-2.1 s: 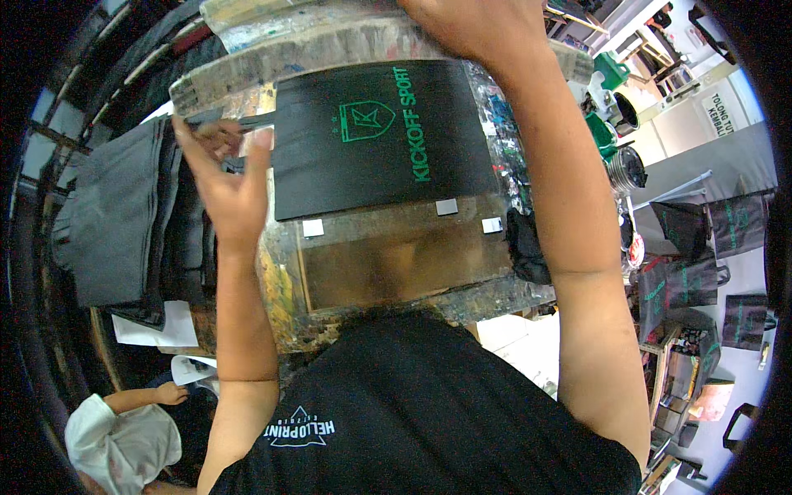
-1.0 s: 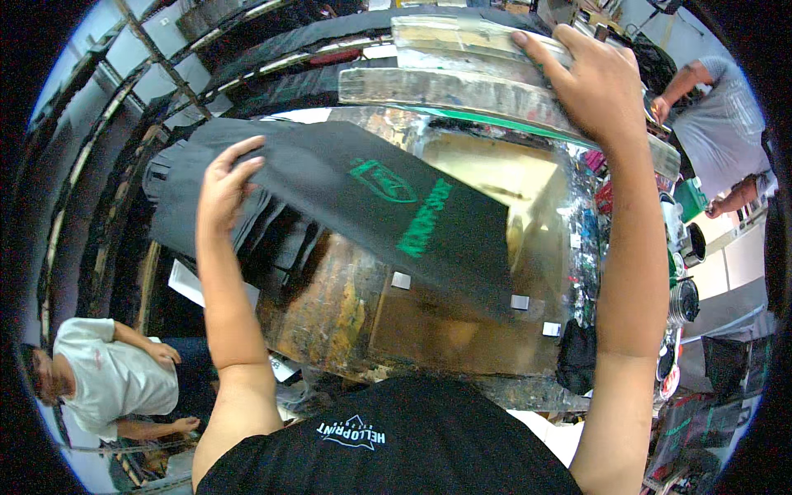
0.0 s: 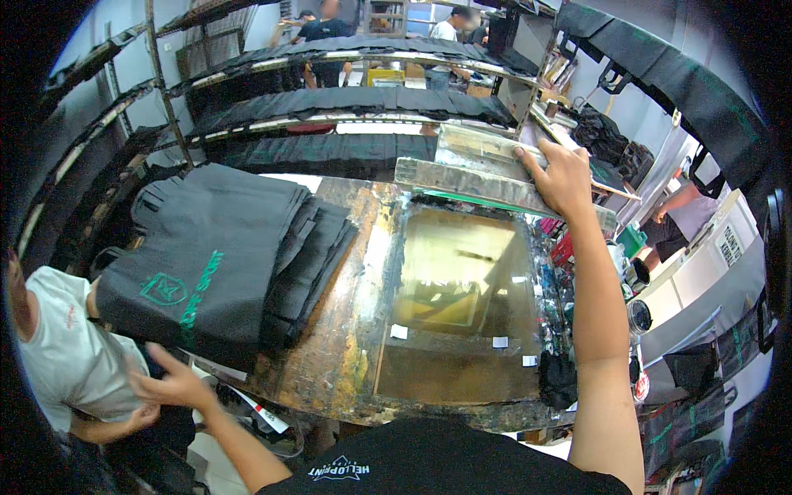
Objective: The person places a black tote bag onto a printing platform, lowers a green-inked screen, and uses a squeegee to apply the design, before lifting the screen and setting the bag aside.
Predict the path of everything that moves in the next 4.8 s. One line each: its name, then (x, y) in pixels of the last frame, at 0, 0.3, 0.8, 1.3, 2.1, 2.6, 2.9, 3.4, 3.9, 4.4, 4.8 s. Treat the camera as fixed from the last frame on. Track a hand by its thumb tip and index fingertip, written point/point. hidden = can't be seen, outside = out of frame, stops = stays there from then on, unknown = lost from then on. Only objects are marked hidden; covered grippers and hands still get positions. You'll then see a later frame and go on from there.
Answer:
wooden printing screen with green ink: (497, 194) (502, 194) (503, 187) (504, 189) (502, 195) (513, 199) (512, 199) (472, 208) (475, 252) (494, 218) (495, 225)
wooden squeegee: (501, 151) (502, 153) (503, 152) (503, 150) (501, 157) (488, 165) (478, 157) (486, 185) (480, 228) (494, 188) (490, 190)
black tote bag: (229, 210) (229, 210) (229, 210) (238, 210) (446, 268) (467, 278) (468, 278) (470, 277) (470, 277) (462, 286) (471, 284)
left hand: (158, 340)/(136, 353) (277, 306)/(257, 283) (237, 297)/(214, 285) (206, 267)/(198, 267) (485, 351)/(472, 314) (470, 380)/(459, 333) (483, 365)/(476, 322) (435, 279)/(401, 241) (414, 285)/(386, 244) (411, 360)/(388, 308) (441, 299)/(409, 254)
right hand: (519, 151)/(542, 158) (518, 153)/(543, 161) (515, 146)/(538, 158) (511, 142)/(533, 153) (509, 144)/(529, 147) (513, 128)/(539, 161) (514, 132)/(538, 159) (511, 178)/(536, 178) (504, 238)/(530, 221) (511, 178)/(543, 193) (507, 193)/(535, 194)

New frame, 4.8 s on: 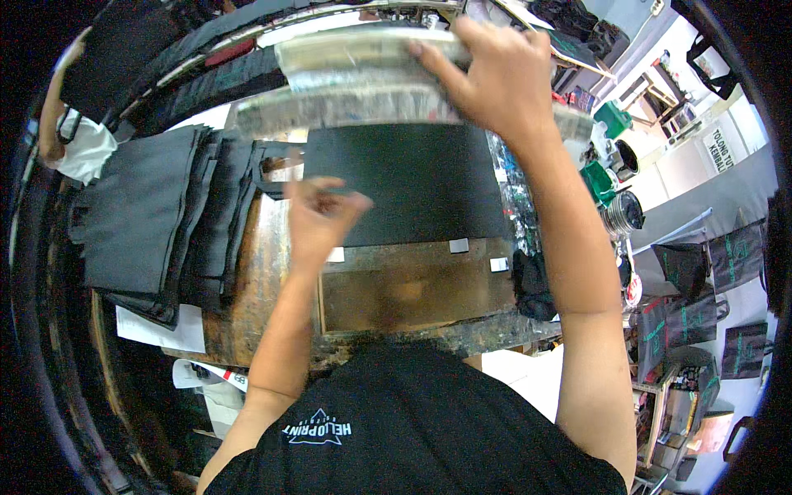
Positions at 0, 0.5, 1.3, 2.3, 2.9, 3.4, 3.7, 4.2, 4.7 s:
wooden printing screen with green ink: (408, 101) (400, 172) (400, 181) (402, 173) (404, 171) (405, 182) (401, 177) (403, 174) (406, 173)
wooden squeegee: (390, 56) (397, 199) (389, 162) (392, 161) (408, 218) (400, 132) (380, 101) (385, 88) (391, 98)
left hand: (364, 212)/(316, 163) (345, 274)/(301, 234) (348, 288)/(302, 242) (345, 280)/(299, 238) (341, 278)/(299, 237) (347, 290)/(298, 248) (348, 293)/(298, 251) (349, 286)/(300, 242) (351, 279)/(302, 233)
right hand: (414, 53)/(465, 51) (441, 212)/(438, 177) (434, 174)/(423, 142) (435, 177)/(434, 139) (454, 222)/(444, 189) (434, 136)/(426, 108) (411, 104)/(403, 78) (422, 95)/(414, 70) (429, 110)/(427, 83)

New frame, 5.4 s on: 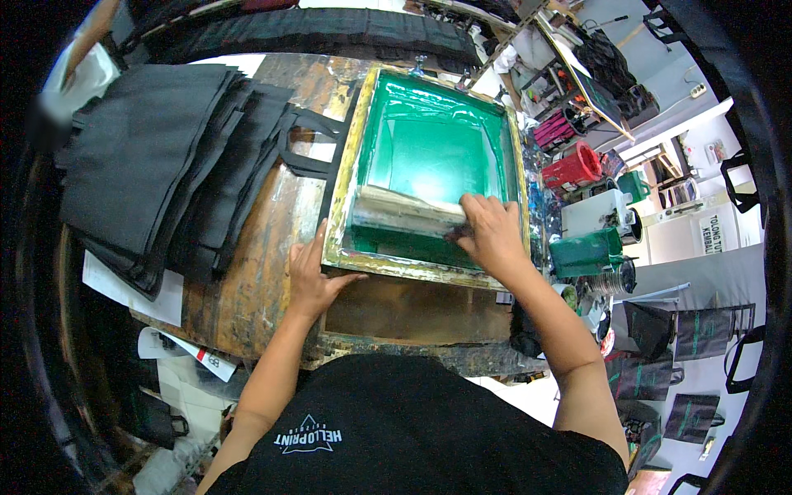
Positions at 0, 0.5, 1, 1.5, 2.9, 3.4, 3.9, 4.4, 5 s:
wooden printing screen with green ink: (433, 171) (430, 180) (427, 184) (435, 180) (435, 180) (435, 180) (445, 169) (479, 118) (479, 93)
wooden squeegee: (423, 215) (431, 110) (445, 83) (431, 92) (428, 254) (428, 251) (445, 238) (519, 66) (519, 39)
left hand: (362, 278)/(323, 219) (360, 281)/(321, 223) (347, 286)/(318, 234) (386, 201)/(355, 135) (425, 261)/(394, 246) (345, 272)/(316, 223) (345, 268)/(315, 220) (387, 210)/(341, 149) (371, 163)/(344, 134)
right hand: (459, 238)/(465, 208) (453, 140)/(464, 112) (468, 110)/(474, 82) (460, 106)/(464, 87) (461, 257)/(459, 247) (443, 267)/(455, 236) (457, 257)/(479, 221) (541, 82)/(569, 81) (549, 56)/(576, 65)

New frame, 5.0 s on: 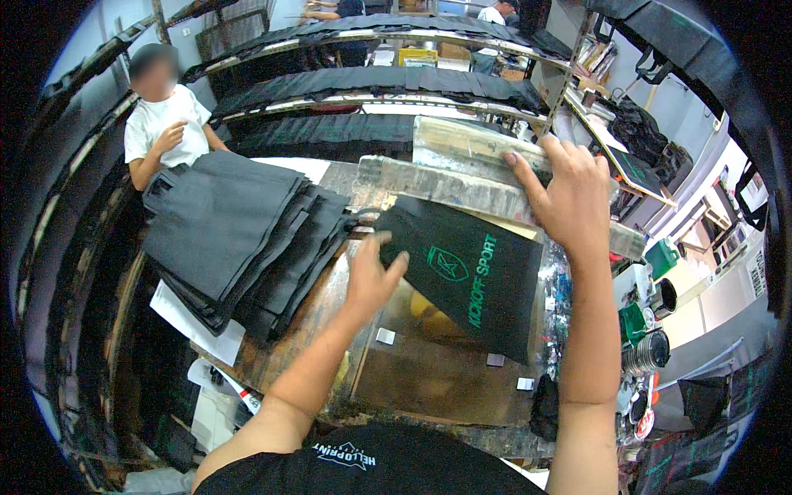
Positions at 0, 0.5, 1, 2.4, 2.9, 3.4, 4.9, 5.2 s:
wooden printing screen with green ink: (489, 198) (498, 202) (504, 198) (504, 193) (500, 194) (493, 183) (495, 191) (478, 253)
wooden squeegee: (489, 151) (493, 153) (492, 154) (495, 149) (498, 149) (495, 136) hidden (472, 262)
black tote bag: (460, 272) (274, 210) (228, 29) (228, 29) (228, 29) hidden hidden hidden
black tote bag: (220, 225) (220, 225) (220, 225) (217, 215) (223, 199) (311, 241) (468, 286) (468, 286)
left hand: (403, 262)/(384, 238) (184, 175)/(187, 162) (194, 258)/(182, 247) (218, 268)/(206, 255) (186, 232)/(187, 232) (411, 289)/(410, 280) (463, 336)/(448, 285) (393, 298)/(377, 255)
right hand: (510, 160)/(545, 157) (513, 160)/(548, 156) (522, 167)/(554, 154) (517, 154)/(548, 148) (515, 155)/(548, 153) (511, 141)/(545, 135) (508, 131)/(541, 134) (496, 278)/(515, 247)

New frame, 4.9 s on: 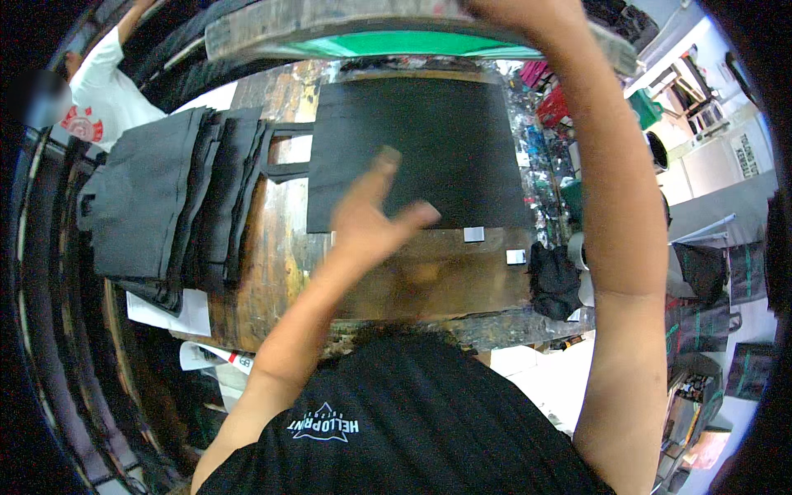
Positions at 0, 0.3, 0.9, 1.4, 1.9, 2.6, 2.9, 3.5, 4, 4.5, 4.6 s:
wooden printing screen with green ink: (415, 35) (414, 112) (413, 150) (418, 161) (414, 162) (413, 150) stops
wooden squeegee: hidden (405, 121) (410, 208) (401, 101) (392, 63) (399, 65) (401, 82) (410, 190) (411, 224) (419, 232) (417, 223)
left hand: (425, 216)/(390, 161) (323, 196)/(292, 153) (353, 268)/(308, 221) (350, 278)/(307, 231) (348, 278)/(308, 234) (395, 70)/(370, 59) (396, 86)/(367, 81) (405, 201)/(372, 194) (378, 260)/(344, 207) (336, 268)/(310, 237) (334, 262)/(302, 231)
right hand: outside (442, 134)/(458, 91) (449, 224)/(444, 181) (437, 116)/(429, 82) (420, 75)/(415, 47) (425, 66)/(420, 56) (428, 82)/(424, 74) (446, 192)/(441, 182) (439, 235)/(429, 210) (436, 247)/(425, 220) (435, 239)/(427, 203)

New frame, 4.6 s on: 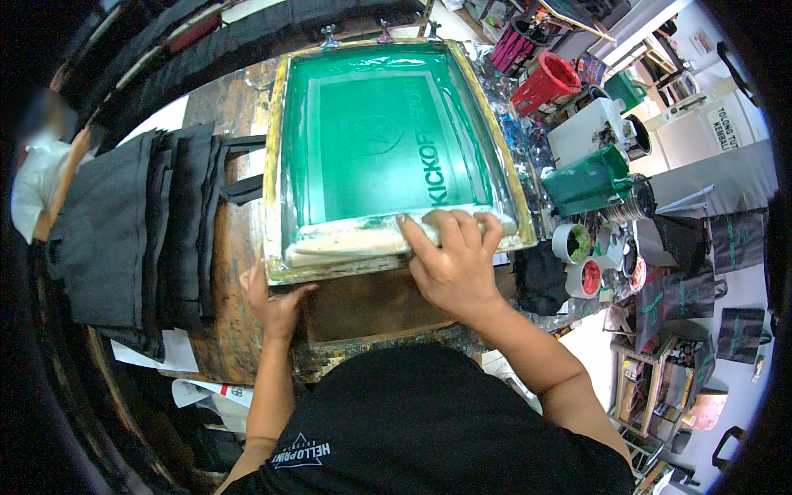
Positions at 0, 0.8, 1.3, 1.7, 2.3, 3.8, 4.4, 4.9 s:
wooden printing screen with green ink: (386, 151) (385, 35) (379, 19) (388, 19) (391, 14) (380, 19) (385, 27) (377, 29)
wooden squeegee: (394, 239) outside outside outside outside outside outside outside
black tote bag: hidden (390, 149) (297, 170) (141, 214) (126, 234) (126, 234) hidden hidden
black tote bag: (105, 235) (105, 235) (105, 235) (105, 235) (105, 235) (88, 238) (380, 150) (392, 160)
left hand: (309, 281)/(271, 252) (345, 242)/(298, 217) (163, 188)/(146, 150) (57, 275)/(51, 262) (149, 329)/(126, 323) (99, 288)/(99, 249) (430, 268)/(415, 202) (456, 284)/(436, 216)
right hand: (415, 253)/(403, 218) outside outside outside outside outside outside outside

